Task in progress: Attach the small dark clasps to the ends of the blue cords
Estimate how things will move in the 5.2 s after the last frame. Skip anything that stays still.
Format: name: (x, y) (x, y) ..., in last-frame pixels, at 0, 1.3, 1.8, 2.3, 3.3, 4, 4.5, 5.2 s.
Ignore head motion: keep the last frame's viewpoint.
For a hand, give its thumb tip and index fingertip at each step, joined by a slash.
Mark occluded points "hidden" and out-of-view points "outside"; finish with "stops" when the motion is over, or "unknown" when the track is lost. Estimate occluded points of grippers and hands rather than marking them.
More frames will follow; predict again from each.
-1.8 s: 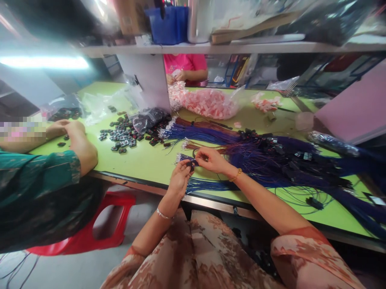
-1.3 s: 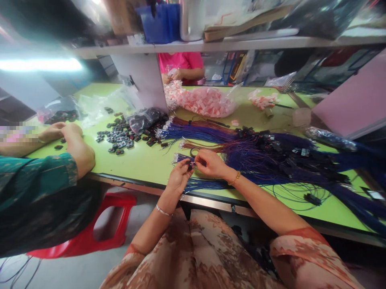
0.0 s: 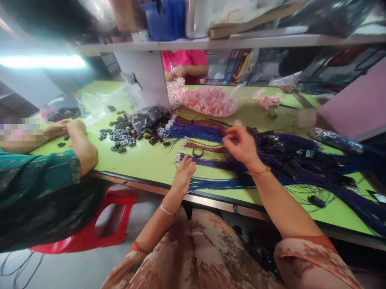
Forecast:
small black clasp: hidden (156, 154) (167, 162) (173, 168) (175, 168) (177, 172) (176, 170) (180, 168)
thin blue cord: hidden hidden (215, 174) (216, 177) (216, 178) (204, 178) (204, 177) hidden
left hand: (194, 163)/(189, 156) (156, 155)/(158, 152) (168, 166)/(167, 157) (172, 167)/(173, 161) (175, 168)/(174, 164) (176, 170)/(176, 166) (176, 168)/(176, 165) (179, 166)/(178, 161)
right hand: (227, 140)/(226, 134) (181, 170)/(182, 171) (180, 166)/(181, 167) (181, 168)/(181, 169) (179, 170)/(181, 173) (195, 159)/(195, 162) (191, 158)/(190, 160) (186, 167)/(186, 167)

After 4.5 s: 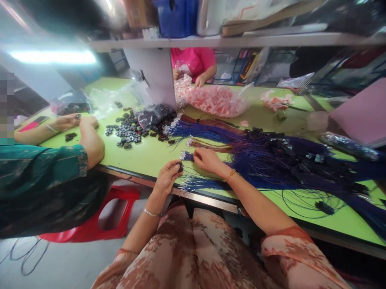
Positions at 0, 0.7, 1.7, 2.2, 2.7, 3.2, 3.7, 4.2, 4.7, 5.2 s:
small black clasp: (180, 168) (184, 165) (185, 165) (186, 165) (189, 160) (194, 159) stops
left hand: (180, 166)/(180, 162) (183, 164)/(183, 159) (186, 165)/(184, 162) (186, 164)/(185, 160) (189, 159)/(187, 156) (192, 158)/(190, 154) (196, 159)/(193, 156) stops
right hand: (195, 157)/(195, 158) (190, 165)/(190, 165) (189, 168)/(189, 169) (196, 152)/(196, 152) (199, 154)/(198, 155) (197, 156)/(201, 159) (197, 157)/(199, 160) (197, 157)/(200, 161) (198, 160)/(202, 164) (197, 162)/(198, 160)

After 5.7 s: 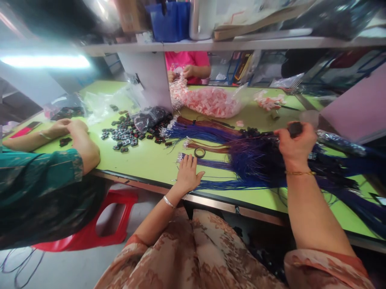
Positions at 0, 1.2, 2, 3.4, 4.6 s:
small black clasp: hidden (158, 150) (177, 168) stops
thin blue cord: hidden hidden (218, 178) (217, 180) (205, 178)
left hand: (205, 172)/(198, 159) (160, 154)/(161, 148) (177, 173)/(178, 161) (178, 174)/(177, 165) (176, 167)/(176, 163)

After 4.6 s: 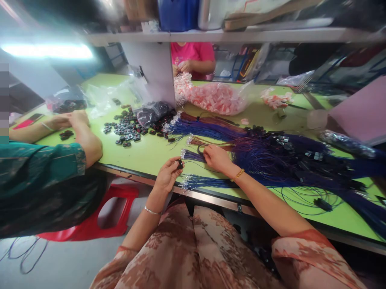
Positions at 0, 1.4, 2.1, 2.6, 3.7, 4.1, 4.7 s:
small black clasp: (180, 164) (187, 164) (188, 163) (187, 163) (189, 163) (194, 162) (193, 161)
left hand: (179, 163)/(179, 159) (187, 163)/(187, 159) (188, 161)/(187, 159) (187, 161)/(187, 158) (190, 162)/(187, 159) (193, 160)/(191, 158) (193, 160)/(192, 157)
right hand: (206, 154)/(206, 156) (192, 166)/(192, 168) (192, 165)/(192, 167) (193, 164)/(193, 165) (194, 164)/(193, 167) (200, 155)/(199, 157) (213, 141)/(212, 142)

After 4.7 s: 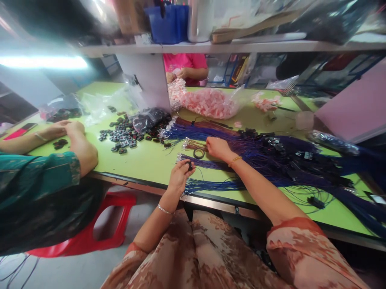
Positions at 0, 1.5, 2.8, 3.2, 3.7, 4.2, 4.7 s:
small black clasp: (189, 165) (193, 167) (280, 146) hidden hidden hidden hidden
small black clasp: hidden hidden hidden hidden hidden (158, 160) (188, 172)
thin blue cord: (210, 180) (212, 182) (262, 164) hidden hidden hidden hidden
right hand: (208, 145)/(208, 146) (197, 166)/(196, 167) (266, 144)/(267, 139) (196, 179)/(196, 180) (195, 179)/(195, 181) (195, 174)/(194, 176) (196, 174)/(198, 177)

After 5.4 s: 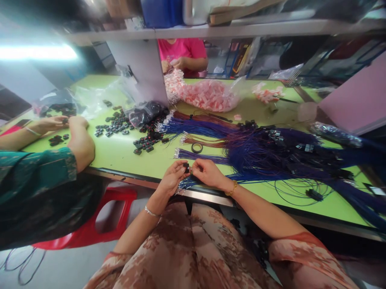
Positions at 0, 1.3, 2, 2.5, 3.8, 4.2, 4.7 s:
thin blue cord: (228, 177) (210, 174) (210, 175) hidden hidden hidden (212, 173)
right hand: (193, 170)/(195, 173) (192, 156)/(192, 157) (185, 155)/(185, 156) (199, 168)/(199, 169) (196, 169)/(196, 170) (196, 169)/(196, 171) (205, 143)/(205, 143)

